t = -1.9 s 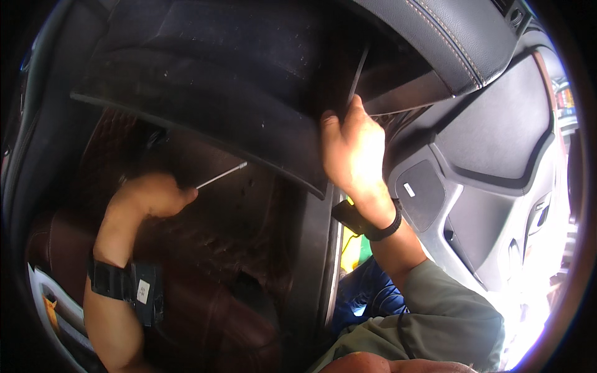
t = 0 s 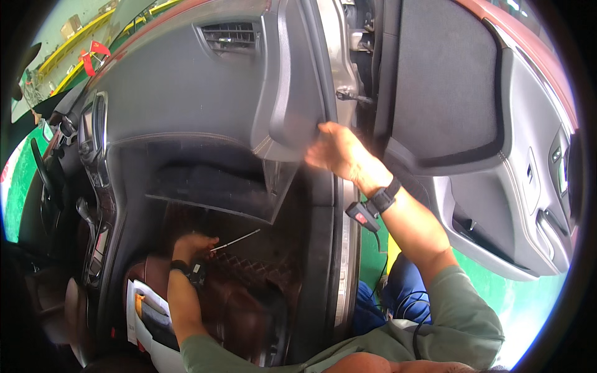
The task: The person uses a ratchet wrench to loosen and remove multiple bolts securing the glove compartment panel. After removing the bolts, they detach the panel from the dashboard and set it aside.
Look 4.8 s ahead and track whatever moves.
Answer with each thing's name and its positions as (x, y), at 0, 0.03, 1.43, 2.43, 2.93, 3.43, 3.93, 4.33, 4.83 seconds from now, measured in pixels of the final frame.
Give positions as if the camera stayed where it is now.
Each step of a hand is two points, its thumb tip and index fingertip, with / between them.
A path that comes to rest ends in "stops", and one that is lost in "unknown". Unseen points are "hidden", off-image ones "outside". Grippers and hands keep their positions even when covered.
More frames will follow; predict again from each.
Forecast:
dark plastic dashboard end cover: (300, 89) (300, 89) (280, 57) (275, 97) (280, 108) (282, 114) (323, 95) (348, 85) (345, 97)
left hand: (216, 239)/(215, 250) (217, 238)/(215, 250) (313, 110)/(277, 66) (306, 47)/(272, 19) (313, 43)/(274, 30) (304, 29)/(280, 10) (309, 83)/(284, 66) (370, 126)/(352, 107) (327, 166)/(297, 162)
right hand: (320, 125)/(314, 140) (320, 124)/(314, 141) (300, 23)/(275, 7) (299, 19)/outside (304, 13)/outside outside (286, 6)/(288, 12) outside (344, 62)/(350, 70)

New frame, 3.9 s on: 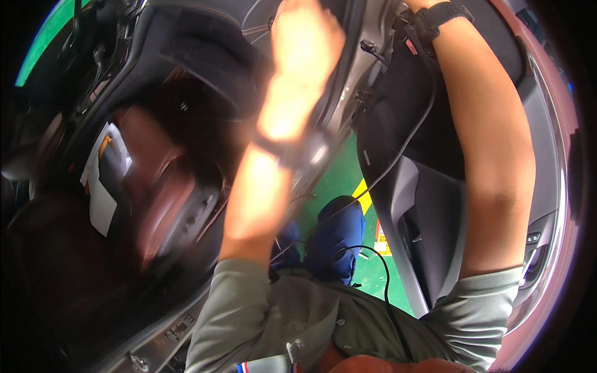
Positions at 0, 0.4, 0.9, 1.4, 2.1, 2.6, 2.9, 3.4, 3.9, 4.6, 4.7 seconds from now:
dark plastic dashboard end cover: (337, 27) (369, 33) (357, 38) (360, 51) (371, 46) (358, 49) (351, 51) (363, 26) (365, 13) (347, 54) (347, 54)
black glove compartment: (213, 61) (213, 61) (213, 61) (232, 62) (230, 62) (217, 66) (218, 54) (218, 54) (218, 54) (234, 72) (230, 71)
left hand: (325, 7)/outside (362, 67)/(352, 41) (317, 92)/(293, 76) (294, 48)/(283, 37) (288, 51)/(278, 39) (291, 52)/(282, 44) (257, 94)/(256, 82) (234, 108)/(241, 103) (223, 98)/(227, 93) (213, 102)/(221, 101) (216, 105)/(223, 105)
right hand: outside outside (366, 6)/(372, 19) (372, 22)/(377, 18) (362, 9)/(367, 10) (369, 5)/(386, 12) (377, 15)/(389, 22) (373, 19)/(383, 33) (336, 47)/(381, 42) (315, 60)/(309, 61) (308, 59)/(305, 58)

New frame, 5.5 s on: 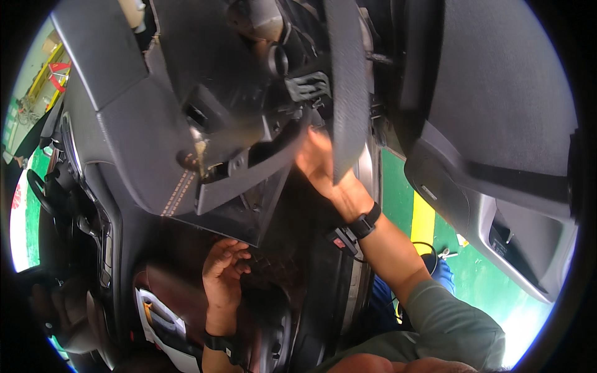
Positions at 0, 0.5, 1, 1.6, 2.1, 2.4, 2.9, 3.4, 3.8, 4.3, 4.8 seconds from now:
black glove compartment: (233, 210) (234, 216) (234, 215) (231, 215) (221, 209) (213, 210) (199, 196) (187, 191) (174, 199) (162, 217) (148, 217)
left hand: (225, 253)/(234, 241) (229, 254)/(235, 242) (228, 257)/(235, 243) (232, 257)/(238, 242) (221, 251)/(231, 239) (215, 246)/(228, 238) (216, 226)/(228, 219) (195, 188)/(207, 183) (195, 186)/(210, 184) (197, 186)/(215, 184) (204, 185)/(224, 185)
right hand: (314, 131)/(302, 131) (315, 135)/(302, 129) (314, 139)/(302, 134) (306, 129)/(290, 135) (292, 160)/(294, 159) (274, 188)/(281, 145) (246, 179)/(256, 158) (241, 159)/(257, 142) (251, 160)/(259, 144) (262, 152)/(268, 136) (267, 146)/(280, 123)

